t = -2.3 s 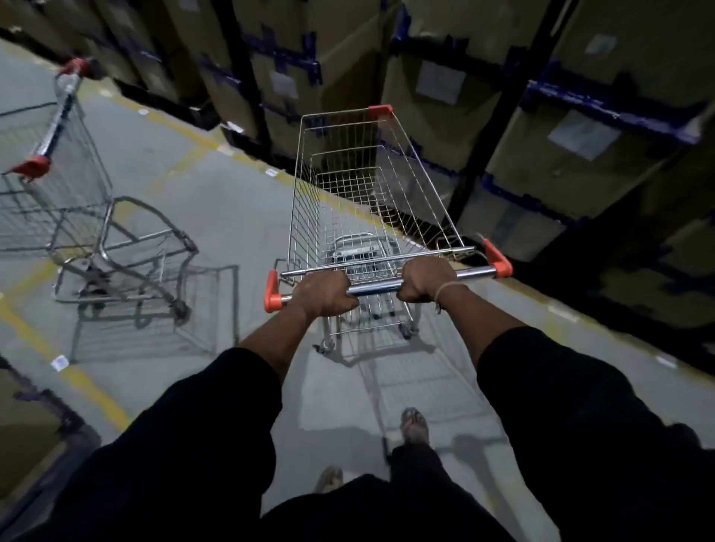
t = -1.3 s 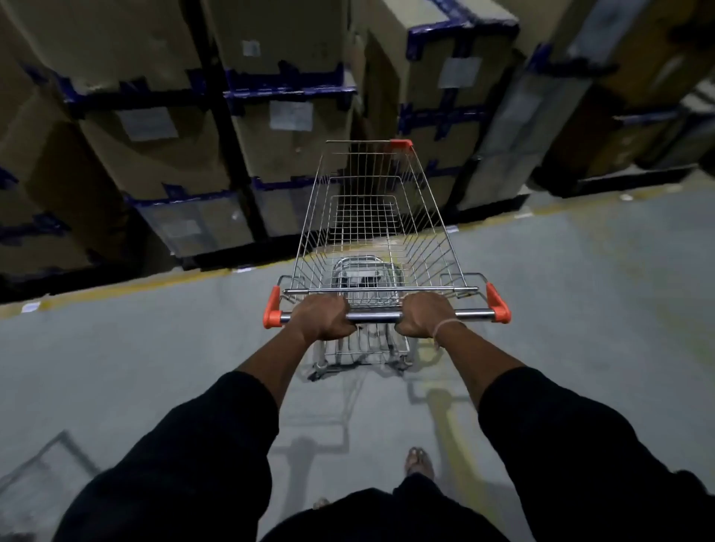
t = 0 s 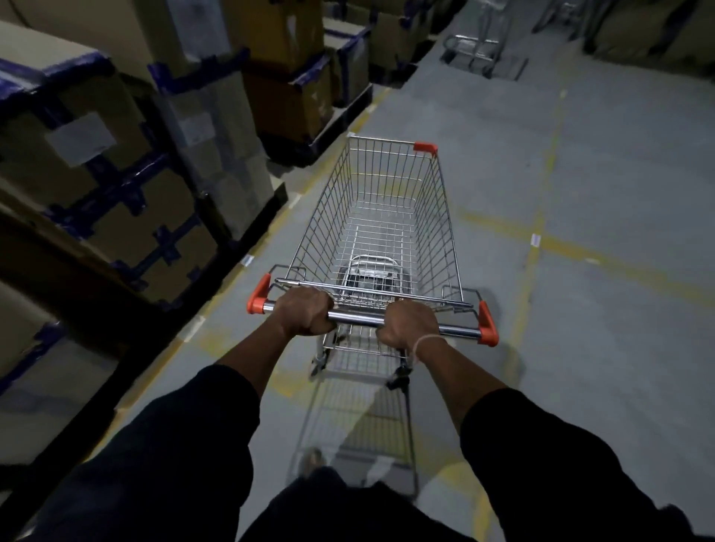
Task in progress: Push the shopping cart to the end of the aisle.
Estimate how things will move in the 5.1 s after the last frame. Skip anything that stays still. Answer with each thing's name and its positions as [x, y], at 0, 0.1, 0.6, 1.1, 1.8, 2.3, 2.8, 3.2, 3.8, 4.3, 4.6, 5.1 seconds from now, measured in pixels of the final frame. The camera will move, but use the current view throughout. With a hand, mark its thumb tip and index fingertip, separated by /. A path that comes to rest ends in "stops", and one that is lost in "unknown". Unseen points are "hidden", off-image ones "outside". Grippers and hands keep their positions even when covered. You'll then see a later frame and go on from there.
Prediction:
wire shopping cart with one red front corner: [380, 240] [390, 227] [440, 163] [489, 125] [539, 81] [561, 45] [585, 19] [600, 3] outside outside outside outside
left hand: [333, 322]/[319, 314] [345, 304]/[331, 297] [396, 216]/[390, 211] [438, 172]/[431, 168] [500, 123]/[492, 121] [528, 83]/[519, 85] [554, 53]/[545, 54] [575, 34]/[566, 35] [577, 9]/[568, 12] outside outside outside
right hand: [381, 334]/[393, 331] [389, 316]/[403, 316] [439, 237]/[454, 239] [482, 188]/[492, 192] [538, 135]/[548, 137] [562, 92]/[569, 95] [584, 61]/[591, 63] [604, 39]/[608, 41] [603, 12]/[605, 14] outside outside outside

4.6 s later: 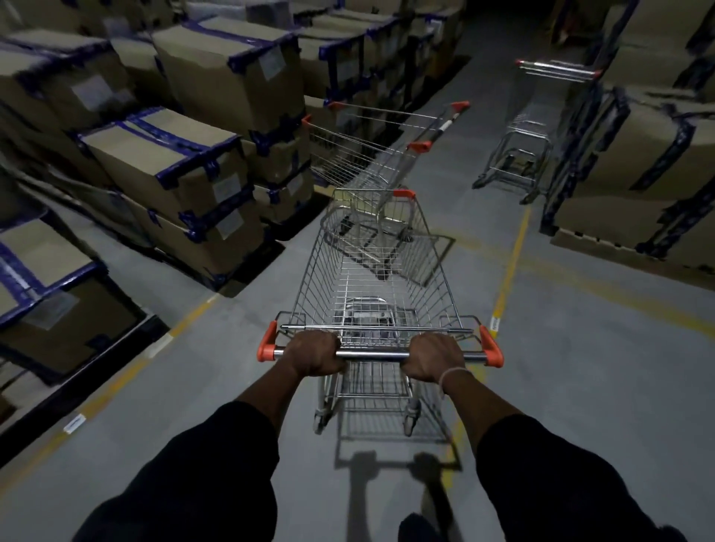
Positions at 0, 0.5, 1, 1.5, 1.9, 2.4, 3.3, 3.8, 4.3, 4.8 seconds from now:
wire shopping cart with one red front corner: [369, 279] [352, 252] [324, 227] [310, 208] [300, 202] [294, 208] [290, 212] stops
left hand: [344, 363]/[331, 354] [382, 298]/[365, 300] [373, 244]/[358, 250] [360, 210]/[348, 215] [363, 193]/[352, 201] [372, 192]/[360, 199] [376, 190]/[367, 196] [377, 187]/[366, 196] [380, 188]/[368, 185] [416, 155]/[402, 149]
right hand: [404, 363]/[418, 355] [429, 288]/[432, 283] [409, 228]/[409, 226] [395, 190]/[397, 188] [391, 177]/[393, 176] [395, 176]/[399, 173] [394, 174]/[396, 171] [392, 175]/[395, 171] [394, 172]/[390, 169] [415, 151]/[403, 139]

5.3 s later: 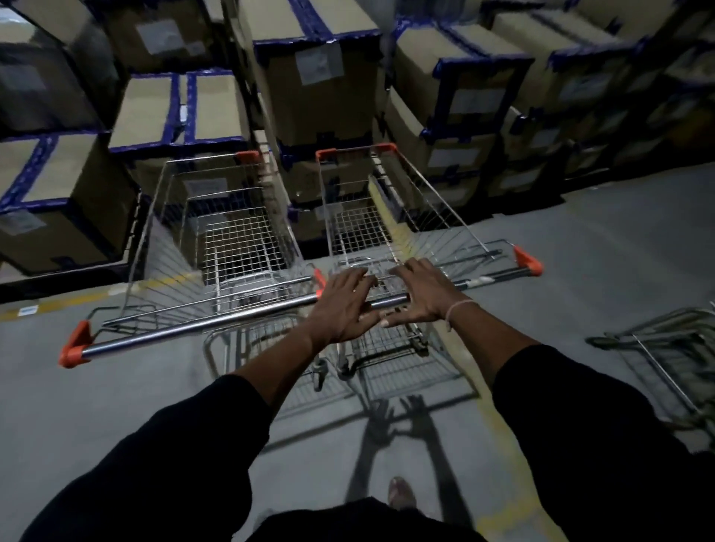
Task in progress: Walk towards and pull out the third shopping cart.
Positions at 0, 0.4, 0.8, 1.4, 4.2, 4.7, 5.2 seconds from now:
wire shopping cart with red corners: [670, 355] [670, 355] [670, 355] [670, 355] outside outside outside
left hand: [381, 313]/[373, 279] [498, 289]/[485, 260] [594, 261]/[580, 235] [712, 238]/[712, 220] outside unknown
right hand: [378, 323]/[391, 270] [520, 299]/[530, 255] [624, 287]/[644, 256] outside outside outside outside

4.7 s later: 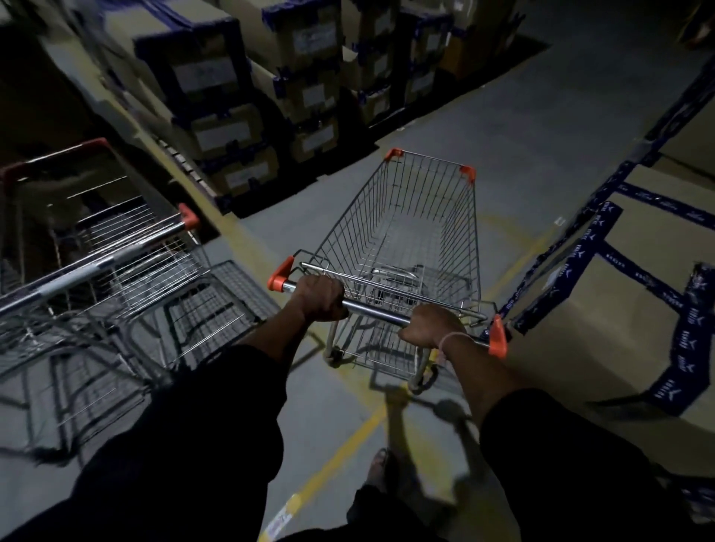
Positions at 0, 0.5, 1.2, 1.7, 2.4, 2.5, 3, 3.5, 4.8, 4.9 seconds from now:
wire shopping cart with red corners: [404, 251] [350, 322] [276, 445] outside outside outside outside outside outside outside
right hand: [400, 334]/[415, 337] [338, 472]/[357, 465] outside outside outside outside outside outside outside outside

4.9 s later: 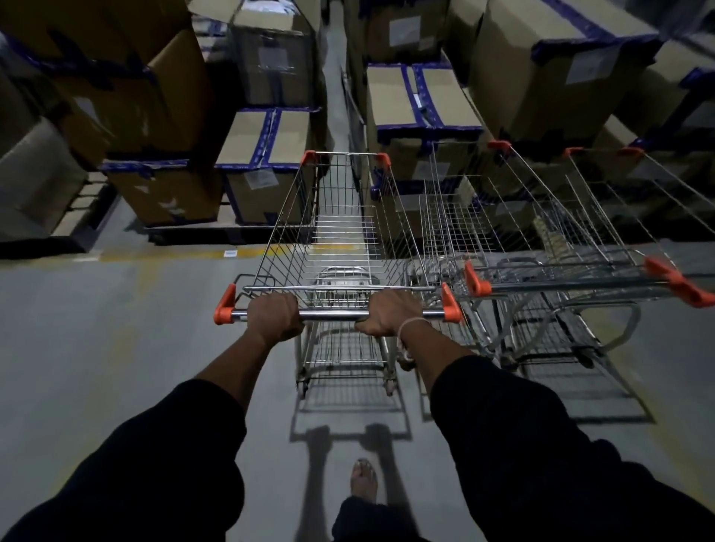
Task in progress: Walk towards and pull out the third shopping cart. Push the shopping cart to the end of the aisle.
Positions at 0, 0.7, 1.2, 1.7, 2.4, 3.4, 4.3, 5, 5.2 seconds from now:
wire shopping cart with red corners: [344, 246] [351, 226] [352, 230] [343, 233] [343, 233] hidden hidden hidden hidden
left hand: [295, 316]/[284, 308] [312, 286]/[302, 279] [322, 295]/[307, 283] [309, 294]/[296, 265] outside outside outside outside outside
right hand: [356, 324]/[383, 321] [364, 290]/[392, 285] [371, 296]/[397, 295] [338, 295]/[365, 273] [2, 381]/[51, 324] outside outside outside outside

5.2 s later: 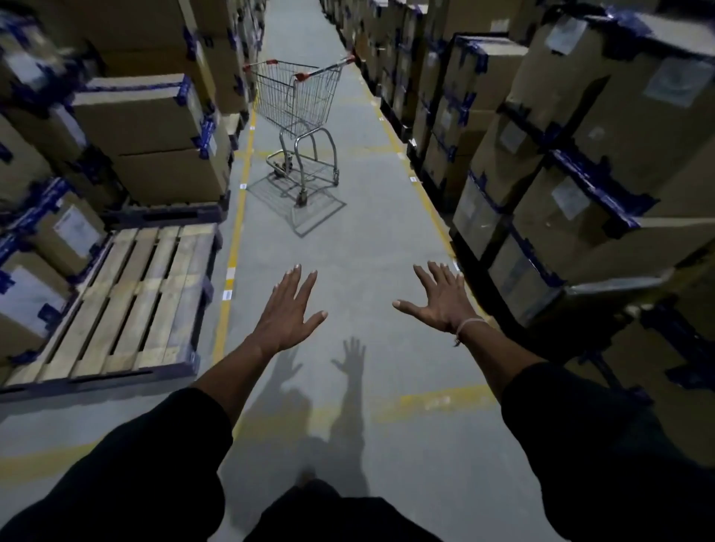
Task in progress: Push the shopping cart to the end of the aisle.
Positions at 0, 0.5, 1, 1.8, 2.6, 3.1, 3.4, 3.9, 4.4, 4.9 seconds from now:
wire shopping cart with red corners: [297, 106] [297, 106] [297, 106] [297, 106] [292, 105] [289, 105] [289, 109] [289, 124] [285, 147] [277, 173]
left hand: [323, 310]/[311, 271] [320, 187]/[312, 164] [336, 139]/[331, 123] [340, 82]/[333, 69] [326, 70]/[318, 75] [328, 75]/[323, 76] [335, 78]/[330, 81] [351, 89]/[347, 92] [361, 102]/[359, 107] [357, 116]/[357, 123]
right hand: [397, 300]/[418, 264] [369, 178]/[385, 161] [371, 129]/[384, 122] [358, 75]/[365, 67] [334, 72]/[334, 68] [338, 71]/[340, 72] [344, 73]/[345, 73] [356, 81]/[354, 82] [359, 92]/[355, 92] [348, 105]/[340, 108]

